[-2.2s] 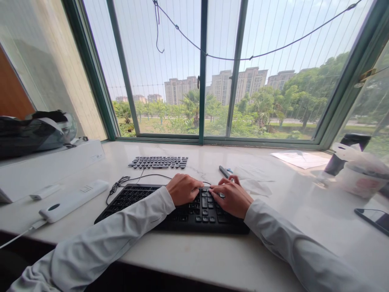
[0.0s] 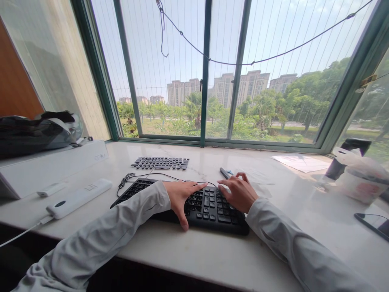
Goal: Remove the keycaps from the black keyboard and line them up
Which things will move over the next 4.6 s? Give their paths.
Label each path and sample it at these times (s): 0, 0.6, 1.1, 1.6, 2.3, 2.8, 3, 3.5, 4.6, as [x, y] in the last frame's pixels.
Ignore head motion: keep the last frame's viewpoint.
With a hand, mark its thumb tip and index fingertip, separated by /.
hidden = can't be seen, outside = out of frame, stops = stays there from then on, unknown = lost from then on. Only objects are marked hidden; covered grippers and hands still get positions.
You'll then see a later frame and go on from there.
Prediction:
wide black keycap: hidden hidden hidden [183, 171] [188, 205] [186, 212] stops
left hand: [185, 231]/[206, 182] [180, 173]/[185, 166] [181, 172]/[187, 164] [182, 173]/[188, 165] [185, 210]/[192, 206] [185, 216]/[191, 210] [185, 216]/[191, 208] [186, 218]/[190, 208] [185, 217]/[183, 205]
right hand: [219, 185]/[217, 183] [218, 186]/[217, 188] [218, 187]/[215, 186] [217, 188]/[215, 188] [214, 191]/[212, 191] [210, 194]/[206, 194] [205, 200]/[200, 199] [196, 216]/[188, 213] [194, 218]/[189, 220]

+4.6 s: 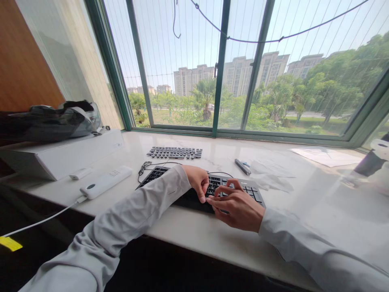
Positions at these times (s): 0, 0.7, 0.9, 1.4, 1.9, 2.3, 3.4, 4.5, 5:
left hand: [205, 204]/[201, 193] [204, 207]/[201, 195] [204, 206]/[201, 195] [202, 180]/[195, 174] [190, 163]/[184, 161] [187, 164]/[181, 166] [187, 161]/[182, 163] [193, 159]/[191, 156] [195, 187]/[194, 180]
right hand: [214, 206]/[209, 207] [214, 208]/[205, 205] [215, 207]/[207, 206] [213, 206]/[205, 204] [229, 186]/[224, 178] [233, 215]/[221, 174] [234, 201]/[223, 176] [239, 178]/[230, 173] [234, 183]/[228, 180]

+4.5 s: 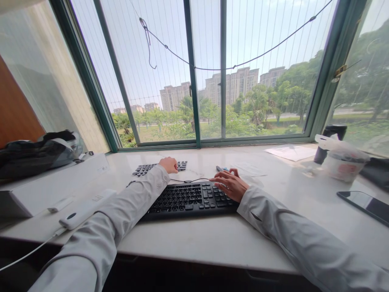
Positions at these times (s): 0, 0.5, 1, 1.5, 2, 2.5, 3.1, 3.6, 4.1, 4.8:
small black keycap: hidden [177, 189] [181, 202] [183, 205] [182, 205] stops
left hand: [178, 172]/[176, 170] [177, 199]/[176, 192] [178, 208]/[180, 203] [180, 208]/[182, 204] [179, 208]/[182, 205] [180, 209]/[181, 206] [180, 210]/[180, 208] [180, 210]/[178, 210] [180, 210]/[180, 209] [169, 176]/[168, 178]
right hand: [215, 184]/[208, 180] [211, 189]/[207, 187] [180, 204]/[183, 200] [183, 206]/[186, 205] [181, 206]/[185, 206] [181, 208]/[184, 208] [184, 210]/[184, 210] [184, 211]/[188, 213] [184, 211]/[186, 213] [185, 201]/[182, 201]

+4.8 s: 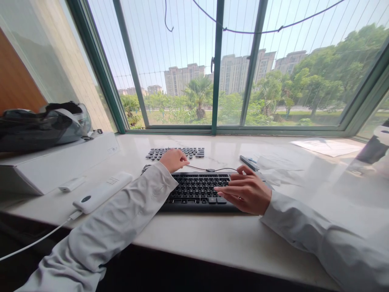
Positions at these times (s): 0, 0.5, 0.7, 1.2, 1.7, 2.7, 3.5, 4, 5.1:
small black keycap: hidden hidden hidden [193, 162] [189, 164] [205, 198] stops
left hand: [190, 162]/[187, 165] [189, 163]/[193, 157] [189, 163]/[194, 156] [191, 162]/[197, 156] [195, 165]/[197, 164] [206, 201]/[206, 196] [200, 202]/[207, 198] [202, 201]/[208, 195] [203, 203]/[204, 197]
right hand: [221, 194]/[216, 193] [219, 189]/[221, 194] [218, 190]/[219, 195] [217, 191]/[221, 197] [217, 192]/[220, 197] [216, 194]/[220, 199] [217, 194]/[218, 199] [217, 194]/[218, 199] [213, 202]/[206, 198]

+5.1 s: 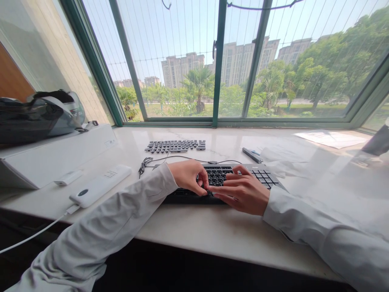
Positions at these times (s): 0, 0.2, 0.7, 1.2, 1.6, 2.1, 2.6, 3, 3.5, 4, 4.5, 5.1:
small black keycap: [208, 192] [208, 191] [207, 191] [207, 191] [208, 192] [208, 191] [207, 194] [200, 193] hidden hidden hidden hidden
left hand: [206, 196]/[206, 190] [206, 196]/[207, 192] [204, 195]/[206, 191] [205, 195]/[206, 191] [205, 195]/[206, 191] [208, 195]/[203, 188] [206, 197]/[199, 186] [195, 193]/[189, 180] [181, 192]/[177, 183] [181, 196]/[175, 186] [179, 194]/[174, 191] [180, 193]/[176, 190]
right hand: [217, 195]/[209, 191] [217, 193]/[210, 193] [216, 191]/[210, 192] [216, 193]/[210, 192] [216, 193]/[212, 192] [216, 196]/[210, 195] [215, 197]/[210, 197] [216, 197]/[207, 192] [212, 206]/[201, 196] [202, 206]/[192, 194] [200, 200]/[193, 197] [198, 202]/[198, 199]

